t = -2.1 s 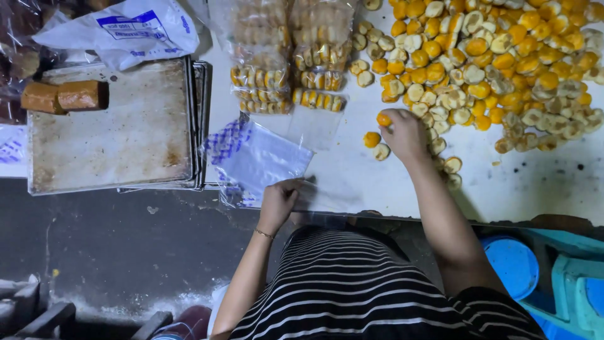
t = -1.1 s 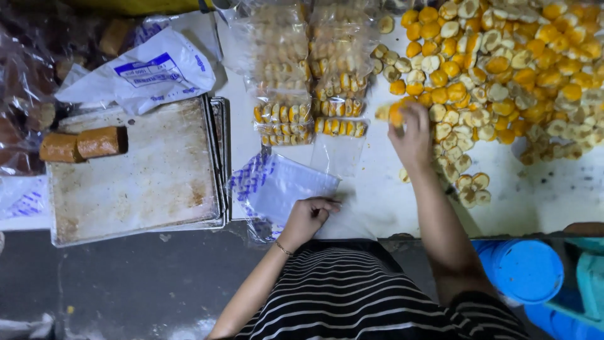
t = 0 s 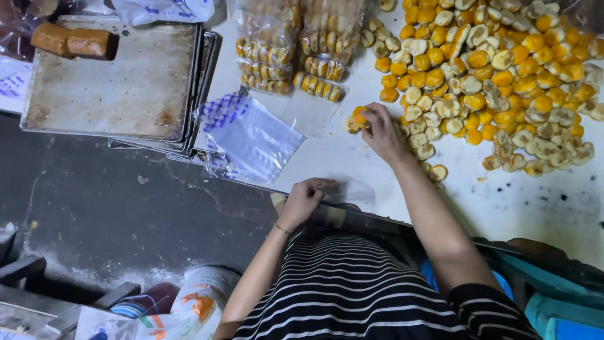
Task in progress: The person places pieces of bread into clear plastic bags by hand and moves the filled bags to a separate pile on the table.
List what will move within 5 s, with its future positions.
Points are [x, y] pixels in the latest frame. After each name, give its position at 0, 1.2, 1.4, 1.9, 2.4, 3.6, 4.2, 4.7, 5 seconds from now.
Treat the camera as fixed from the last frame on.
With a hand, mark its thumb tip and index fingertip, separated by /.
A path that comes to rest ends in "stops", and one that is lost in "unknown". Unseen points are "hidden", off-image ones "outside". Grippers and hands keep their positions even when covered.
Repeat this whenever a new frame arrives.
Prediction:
clear plastic bag: [347, 194] [301, 140] [292, 132] [314, 132] [318, 125] hidden hidden hidden hidden
clear plastic bag: hidden hidden hidden hidden hidden [367, 153] [386, 185] [371, 196] [375, 195]
stack of small yellow-topped breads: [358, 120] [283, 152] [275, 138] [299, 137] [316, 134] hidden hidden hidden hidden
stack of small yellow-topped breads: hidden hidden hidden hidden hidden hidden hidden [517, 186] [510, 164]
left hand: [323, 190]/[335, 184] [282, 119]/[284, 129] [273, 102]/[277, 112] [313, 101]/[312, 111] [311, 123]/[309, 116] [341, 149]/[351, 152] [363, 176]/[361, 179] [337, 189]/[344, 183] [341, 184]/[348, 177]
right hand: [367, 127]/[363, 112] [345, 116]/[333, 95] [351, 104]/[358, 97] [306, 115]/[296, 105] [323, 116]/[320, 120] [370, 149]/[409, 141] [467, 172]/[474, 153] [508, 179]/[525, 176] [502, 164]/[512, 160]

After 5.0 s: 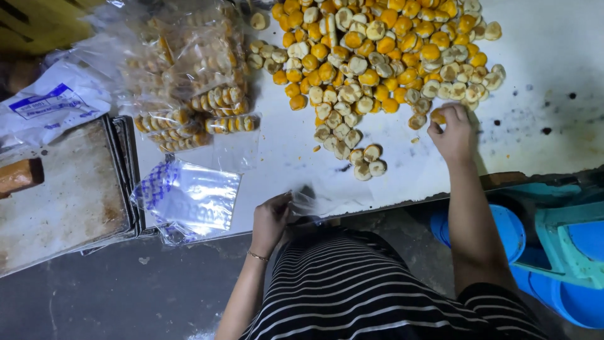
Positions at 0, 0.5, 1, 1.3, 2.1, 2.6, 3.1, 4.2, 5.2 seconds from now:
clear plastic bag: [326, 203] [321, 207] [299, 206] [291, 208] [342, 210] [349, 185] [323, 182] [237, 144] hidden
stack of small yellow-topped breads: [439, 117] [417, 129] [367, 175] [370, 168] [380, 160] [348, 184] [312, 196] [237, 151] hidden
left hand: [290, 206]/[294, 197] [282, 207]/[288, 200] [267, 193]/[276, 191] [265, 191]/[272, 190] [332, 201]/[339, 200] [364, 209]/[376, 188] [302, 170]/[308, 177] [210, 144]/[209, 150] [231, 174]/[232, 186]
right hand: [433, 120]/[438, 113] [408, 132]/[423, 123] [367, 180]/[366, 169] [369, 183]/[374, 159] [372, 172]/[399, 146] [331, 182]/[334, 179] [343, 139]/[344, 129] [243, 123]/[246, 121] [243, 195]/[230, 168]

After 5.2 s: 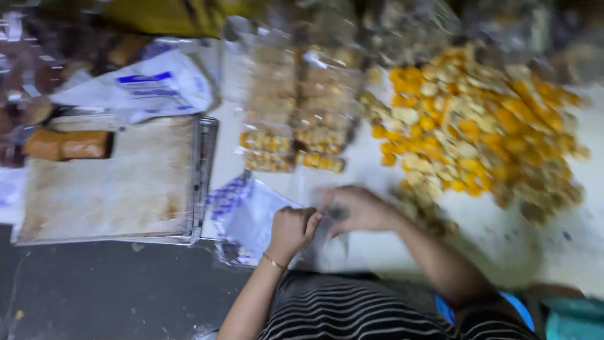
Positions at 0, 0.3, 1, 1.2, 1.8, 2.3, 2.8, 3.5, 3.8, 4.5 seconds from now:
clear plastic bag: [328, 231] [402, 253] [421, 259] [381, 245] [348, 240] [362, 248] [370, 263] [335, 253] [335, 247] [379, 264]
stack of small yellow-topped breads: hidden hidden hidden hidden hidden hidden hidden [371, 165] [378, 184] [465, 206]
left hand: [322, 214]/[312, 223] [391, 254]/[389, 255] [399, 231]/[386, 247] [355, 233]/[363, 224] [322, 228]/[335, 222] [339, 238]/[350, 233] [345, 264]/[354, 256] [308, 249]/[317, 244] [312, 236]/[322, 234] [361, 251]/[373, 252]
right hand: [328, 238]/[323, 208] [391, 257]/[400, 229] [444, 251]/[454, 257] [458, 165]/[475, 148] [446, 164]/[455, 158] [428, 154]/[438, 148] [368, 207]/[366, 188] [365, 167]/[372, 158] [371, 191]/[378, 182] [449, 212]/[480, 200]

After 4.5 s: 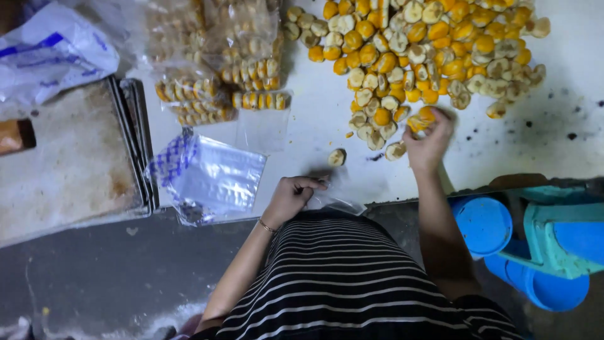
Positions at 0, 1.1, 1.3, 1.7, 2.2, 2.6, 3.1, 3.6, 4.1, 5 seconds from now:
clear plastic bag: [335, 195] [321, 180] [329, 170] [333, 149] [371, 162] [370, 189] [344, 172] [292, 157] [250, 112] hidden
stack of small yellow-topped breads: [421, 119] [330, 149] [335, 160] [331, 150] [352, 163] [355, 200] [328, 187] [276, 160] [251, 110] hidden
left hand: [315, 188]/[327, 186] [325, 164]/[329, 151] [332, 157]/[337, 138] [353, 152]/[353, 153] [336, 129]/[364, 136] [348, 174]/[348, 175] [314, 162]/[320, 162] [248, 138]/[252, 138] [223, 116]/[225, 112] [287, 170]/[277, 159]
right hand: [407, 130]/[434, 109] [330, 168]/[326, 136] [341, 167]/[336, 157] [325, 177]/[327, 142] [360, 168]/[356, 162] [374, 216]/[362, 179] [365, 166]/[367, 143] [337, 132]/[356, 97] [270, 97]/[269, 96] [298, 152]/[294, 141]

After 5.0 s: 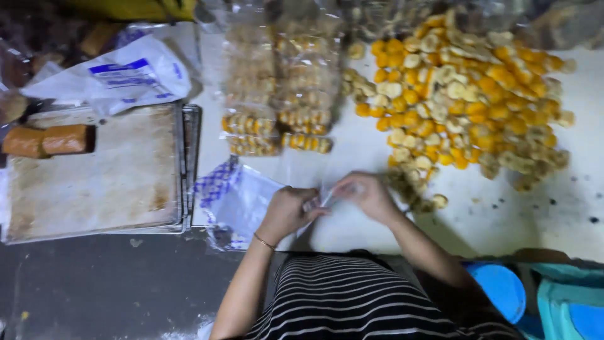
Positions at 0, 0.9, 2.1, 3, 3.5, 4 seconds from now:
clear plastic bag: [326, 203] [375, 238] [347, 227] [400, 235] [395, 211] [364, 197]
stack of small yellow-topped breads: hidden [452, 155] [461, 110] [406, 195] [387, 209] [348, 206]
left hand: [327, 212]/[318, 200] [339, 231]/[344, 220] [323, 210]/[336, 212] [372, 217]/[374, 203] [414, 233]/[426, 219] [344, 175]/[346, 186]
right hand: [337, 197]/[336, 186] [445, 161]/[449, 149] [442, 107]/[468, 99] [401, 209]/[397, 172] [361, 216]/[355, 194] [385, 170]/[388, 161]

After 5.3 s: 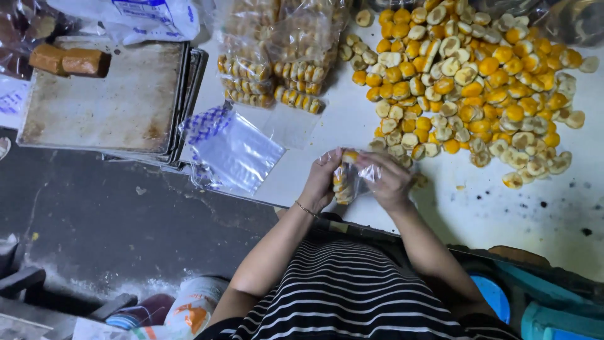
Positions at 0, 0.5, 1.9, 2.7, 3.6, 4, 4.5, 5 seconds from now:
clear plastic bag: [355, 176] [313, 140] [300, 26] stops
clear plastic bag: hidden hidden [345, 166] [340, 186] [312, 175] [327, 186] [347, 206] [343, 207]
stack of small yellow-topped breads: [343, 179] [303, 149] [302, 14] stops
stack of small yellow-topped breads: hidden hidden hidden [426, 161] [406, 143] [447, 137] [449, 153] [447, 156]
left hand: [342, 149]/[348, 152] [285, 121]/[286, 127] [331, 156]/[333, 154] [316, 179]/[322, 172] [292, 164]/[297, 161] [308, 177]/[311, 174] [327, 198]/[331, 197] [322, 197]/[328, 197]
right hand: [354, 166]/[357, 160] [310, 133]/[311, 135] [359, 171]/[381, 150] [420, 168]/[427, 160] [400, 147]/[402, 137] [434, 130]/[452, 130] [437, 160]/[456, 146] [432, 161]/[463, 150]

